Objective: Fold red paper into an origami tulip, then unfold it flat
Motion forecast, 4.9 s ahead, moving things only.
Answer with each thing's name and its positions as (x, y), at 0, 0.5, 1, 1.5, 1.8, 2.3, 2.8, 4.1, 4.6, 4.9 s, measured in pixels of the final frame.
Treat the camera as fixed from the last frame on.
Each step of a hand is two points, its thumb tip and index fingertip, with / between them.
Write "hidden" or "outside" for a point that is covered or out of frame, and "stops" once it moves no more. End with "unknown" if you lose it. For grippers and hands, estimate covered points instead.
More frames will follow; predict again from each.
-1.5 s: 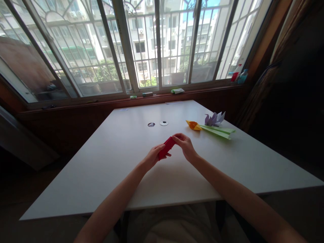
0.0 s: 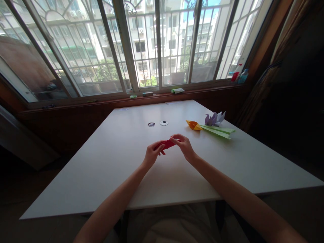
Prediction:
red folded origami paper: (168, 144) (165, 142) (166, 140) (161, 143) (162, 143) (161, 144) (159, 143) (162, 149) stops
left hand: (164, 145)/(166, 141) (159, 142)/(160, 141) (159, 142)/(159, 140) (151, 137)/(154, 138) (152, 138)/(154, 138) (158, 141)/(160, 142) (162, 144)/(163, 142) (165, 146)/(164, 146) (163, 144)/(163, 147) (162, 144)/(163, 146)
right hand: (171, 139)/(172, 139) (172, 137)/(171, 138) (174, 136)/(172, 137) (167, 145)/(165, 144) (167, 144)/(166, 144) (167, 145)/(166, 146) (167, 145)/(166, 145) (166, 146)/(166, 148) stops

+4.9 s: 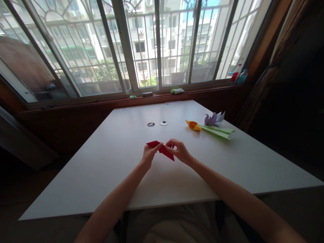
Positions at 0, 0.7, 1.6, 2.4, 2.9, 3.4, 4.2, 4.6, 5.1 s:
left hand: (162, 144)/(162, 146) (155, 140)/(157, 145) (157, 140)/(163, 142) (162, 146)/(162, 146) (161, 145)/(161, 144) (162, 145)/(160, 140) (164, 146)/(166, 146) (162, 145)/(162, 145) (160, 144)/(160, 144)

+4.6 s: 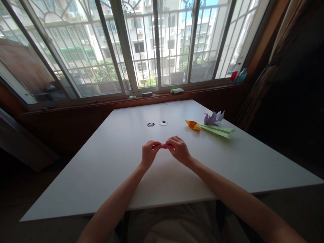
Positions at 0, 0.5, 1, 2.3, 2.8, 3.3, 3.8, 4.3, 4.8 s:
left hand: (162, 145)/(162, 145) (160, 144)/(160, 144) (163, 147)/(164, 147) (162, 147)/(163, 146) (161, 146)/(162, 145) (161, 144)/(161, 145) (156, 140)/(156, 142) (155, 141)/(153, 145) (154, 139)/(153, 139)
right hand: (167, 144)/(166, 147) (167, 144)/(166, 145) (167, 145)/(166, 148) (167, 144)/(166, 146) (169, 144)/(167, 145) (172, 141)/(169, 143) stops

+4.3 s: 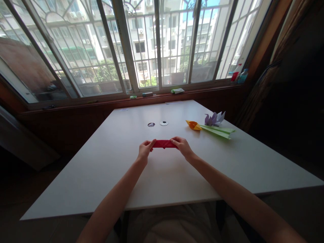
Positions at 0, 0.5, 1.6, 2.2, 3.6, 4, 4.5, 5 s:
left hand: (156, 140)/(154, 145) (154, 139)/(154, 138) (163, 144)/(166, 145) (160, 144)/(166, 146) (160, 148)/(161, 136) (160, 144)/(162, 140) (159, 143)/(163, 142) (161, 142)/(164, 144)
right hand: (171, 140)/(170, 142) (170, 140)/(170, 141) (165, 147)/(165, 145) stops

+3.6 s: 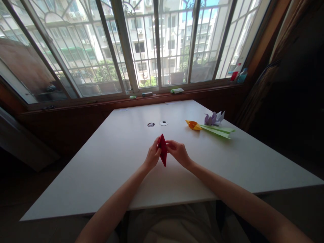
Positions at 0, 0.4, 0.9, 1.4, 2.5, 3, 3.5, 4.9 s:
left hand: (160, 148)/(161, 136) (160, 145)/(162, 140) (159, 143)/(163, 142) (160, 143)/(164, 144) (161, 144)/(162, 142) (162, 147)/(163, 146) stops

